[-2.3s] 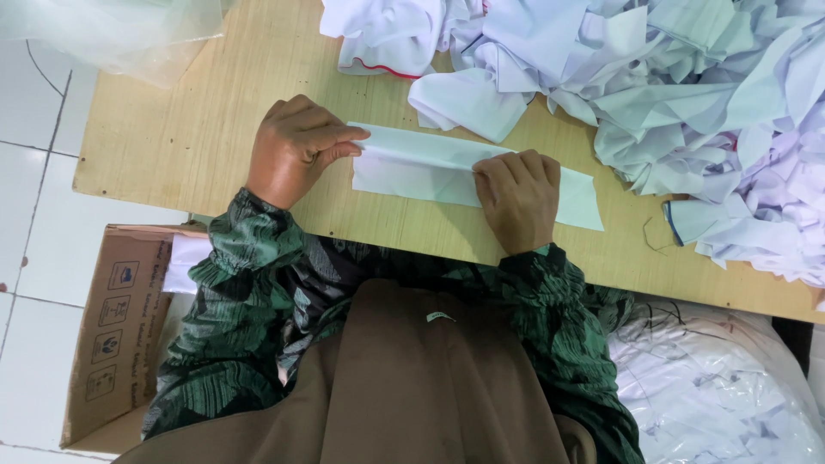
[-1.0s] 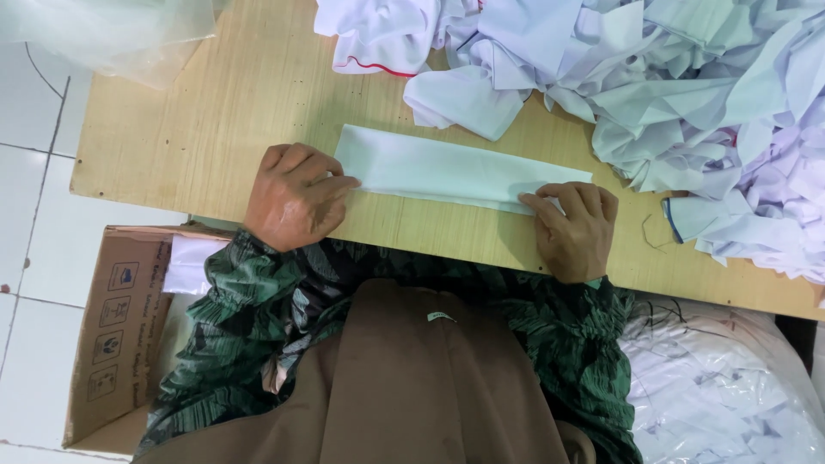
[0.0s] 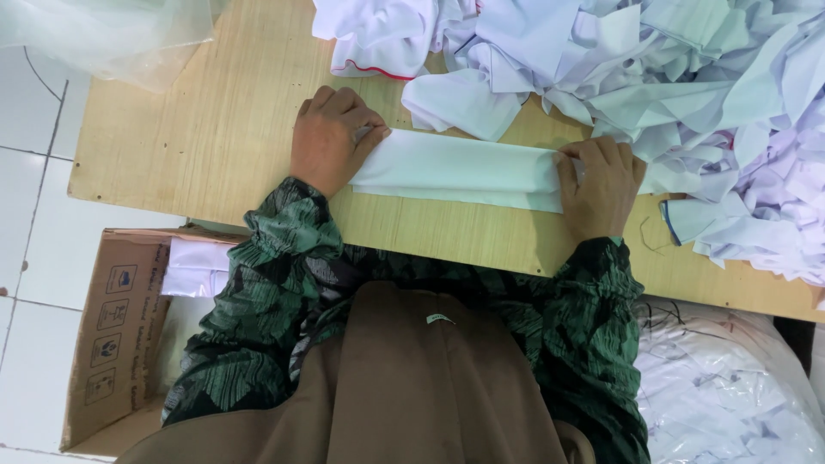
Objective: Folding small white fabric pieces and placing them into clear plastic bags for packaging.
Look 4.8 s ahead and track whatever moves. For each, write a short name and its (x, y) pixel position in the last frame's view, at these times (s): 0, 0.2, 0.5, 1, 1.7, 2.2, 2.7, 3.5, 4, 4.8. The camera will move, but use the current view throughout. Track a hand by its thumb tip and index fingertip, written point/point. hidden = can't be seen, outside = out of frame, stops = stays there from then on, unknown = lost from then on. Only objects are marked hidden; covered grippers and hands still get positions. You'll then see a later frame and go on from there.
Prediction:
white fabric piece: (464, 170) (461, 171) (463, 171) (467, 170) (471, 172) (457, 167) (459, 165) (402, 165) (406, 162) (424, 180)
left hand: (380, 130)/(376, 128) (377, 126)/(377, 115) (390, 159)/(396, 136) (420, 230)/(421, 169) (455, 206)/(460, 151) (510, 228)/(511, 159) (516, 231)/(520, 159) (368, 159)/(374, 134) (378, 160)/(338, 114) (370, 159)/(346, 137)
right hand: (559, 150)/(567, 155) (556, 154)/(564, 148) (529, 188)/(534, 188) (528, 191)/(535, 189) (524, 195)/(553, 152) (560, 171)/(585, 167) (564, 149)/(580, 149) (413, 141)/(424, 133) (465, 149)/(461, 139) (489, 197)/(490, 183)

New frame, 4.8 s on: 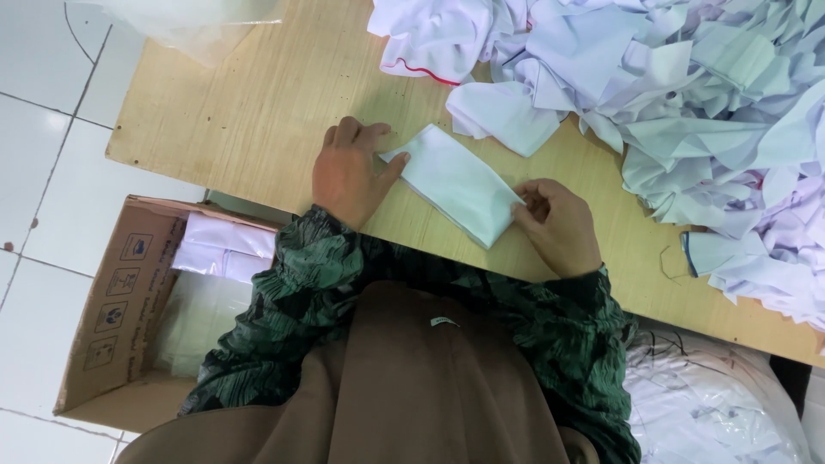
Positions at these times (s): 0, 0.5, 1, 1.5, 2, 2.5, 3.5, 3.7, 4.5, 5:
white fabric piece: (455, 184) (470, 201) (474, 204) (465, 192) (463, 192) (471, 194) (465, 228) (465, 237) (471, 239) (472, 227)
left hand: (406, 157)/(384, 133) (433, 159)/(429, 153) (493, 208)/(509, 175) (493, 257)/(493, 201) (492, 276)/(497, 222) (483, 265)/(493, 226) (442, 185)/(461, 180) (452, 185)/(467, 197) (443, 252)/(459, 244) (456, 236)/(463, 218)
right hand: (516, 207)/(518, 195) (521, 245)/(523, 236) (520, 223)/(520, 211) (483, 179)/(497, 177) (480, 170)/(500, 159) (498, 174)/(509, 168) (500, 211)/(493, 206) (502, 215)/(493, 201) (480, 272)/(490, 241) (489, 246)/(496, 243)

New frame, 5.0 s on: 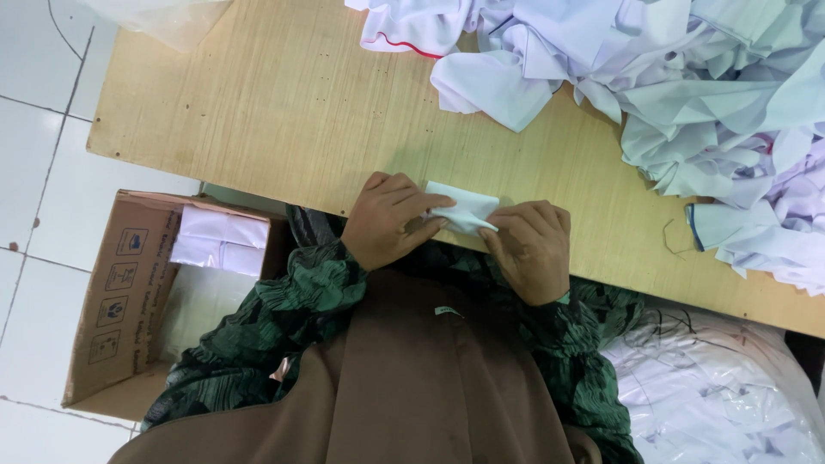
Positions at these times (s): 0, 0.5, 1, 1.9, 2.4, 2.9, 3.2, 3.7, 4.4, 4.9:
white fabric piece: (462, 208) (465, 205) (456, 177) (413, 95) (398, 96) (396, 95) (392, 89) (357, 87) stops
left hand: (444, 217)/(451, 199) (447, 198)/(448, 175) (437, 170)/(429, 160) (381, 90)/(393, 86) (378, 85)/(390, 80) (380, 80)/(388, 71) (382, 86)/(386, 58) (192, 44)/(172, 25) (198, 36)/outside (207, 41)/outside
right hand: (480, 227)/(488, 224) (480, 206)/(489, 194) (473, 178)/(480, 171) (424, 68)/(422, 62) (406, 94)/(400, 87) (409, 96)/(398, 87) (408, 103)/(402, 91) (317, 46)/(304, 25) outside outside

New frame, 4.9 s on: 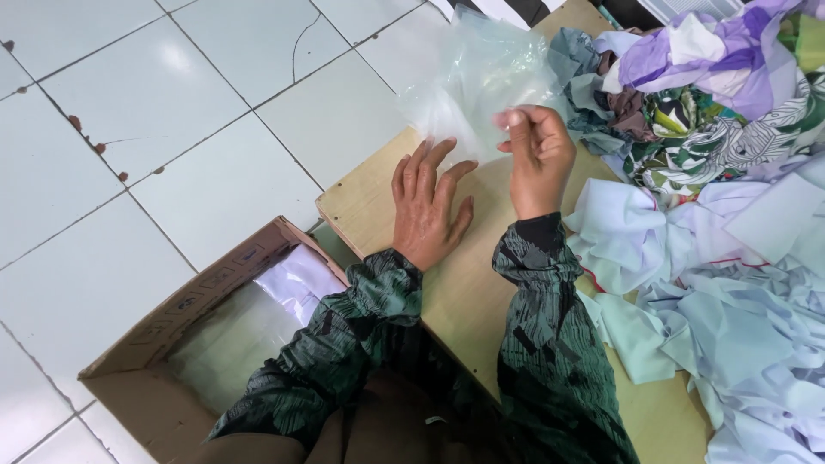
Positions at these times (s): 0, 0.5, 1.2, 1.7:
white fabric piece: (551, 292) (551, 292) (573, 301) (559, 294)
clear plastic bag: (496, 103) (571, 167) (479, 284) (480, 287)
left hand: (466, 197)/(472, 164) (470, 219)/(483, 191) (460, 249)/(462, 204) (447, 171)/(383, 98)
right hand: (517, 113)/(510, 114) (594, 222)/(603, 216) (567, 339)/(557, 325) (579, 309)/(585, 290)

